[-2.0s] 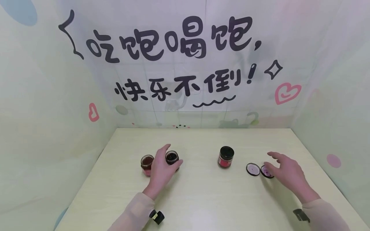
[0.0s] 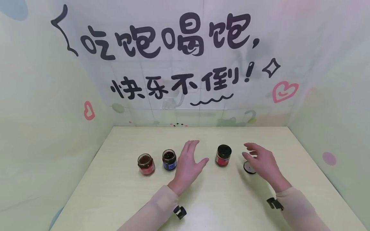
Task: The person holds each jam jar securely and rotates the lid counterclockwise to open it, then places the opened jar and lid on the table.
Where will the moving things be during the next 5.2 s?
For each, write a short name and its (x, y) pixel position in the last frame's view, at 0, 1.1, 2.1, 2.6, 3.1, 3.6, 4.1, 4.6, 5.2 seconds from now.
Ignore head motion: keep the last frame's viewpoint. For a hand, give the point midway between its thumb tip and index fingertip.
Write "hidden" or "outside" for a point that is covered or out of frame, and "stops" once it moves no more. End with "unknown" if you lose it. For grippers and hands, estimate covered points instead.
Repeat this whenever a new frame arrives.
glass jam jar with red label: (223, 158) (223, 158) (222, 158) (223, 158) (221, 159) (219, 160) (214, 162) (211, 163) (206, 163)
black jar lid with white inside: (224, 150) (224, 150) (224, 150) (224, 150) (223, 151) (221, 151) (218, 153) (216, 154) (212, 154)
left hand: (199, 149) (208, 153) (217, 156) (218, 156) (216, 155) (214, 156) (209, 156) (207, 157) (204, 160)
right hand: (238, 148) (230, 150) (226, 153) (225, 153) (224, 154) (221, 156) (216, 159) (215, 162) (209, 161)

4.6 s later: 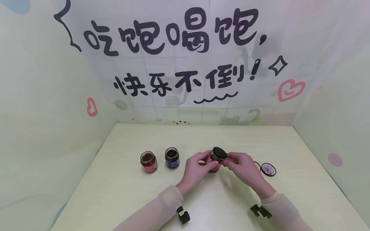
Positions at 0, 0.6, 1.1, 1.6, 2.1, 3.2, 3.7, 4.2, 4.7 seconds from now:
glass jam jar with red label: (214, 162) (210, 163) (207, 163) (208, 165) (210, 167) stops
left hand: (210, 156) (207, 159) (204, 160) (207, 163) stops
right hand: (218, 161) (212, 160) (209, 161) (208, 159) (210, 161) stops

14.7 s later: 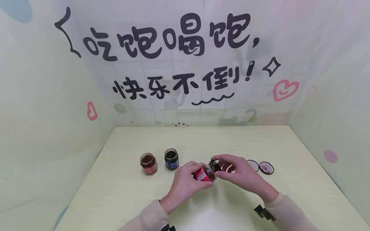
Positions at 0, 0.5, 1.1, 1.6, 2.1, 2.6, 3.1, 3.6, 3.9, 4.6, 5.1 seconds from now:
glass jam jar with red label: (204, 174) (204, 174) (204, 174) (204, 176) (204, 177) (204, 178) (202, 178) (200, 177) (197, 177) (188, 177) (182, 179)
black jar lid with white inside: (215, 167) (215, 167) (215, 167) (215, 169) (215, 170) (215, 170) (213, 170) (214, 171) (216, 174) (224, 178) (231, 181)
left hand: (205, 174) (205, 174) (204, 174) (205, 177) (205, 178) (205, 179) (203, 179) (200, 178) (196, 178) (184, 174) (177, 175)
right hand: (208, 166) (208, 167) (206, 165) (206, 167) (206, 169) (206, 170) (205, 171) (206, 172) (208, 175) (216, 179) (222, 181)

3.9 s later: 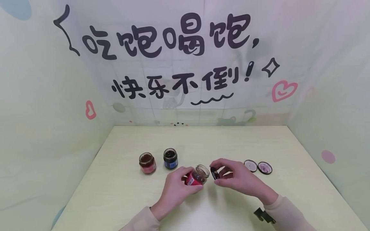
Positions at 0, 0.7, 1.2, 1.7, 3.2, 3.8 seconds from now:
glass jam jar with red label: (197, 176) (187, 176) (181, 178) (171, 179) (148, 180) (146, 181)
black jar lid with white inside: (215, 174) (223, 178) (230, 181) (236, 182) (247, 188) (249, 189)
left hand: (195, 178) (183, 174) (176, 175) (168, 176) (145, 177) (144, 177)
right hand: (207, 174) (215, 178) (221, 181) (228, 183) (243, 189) (242, 188)

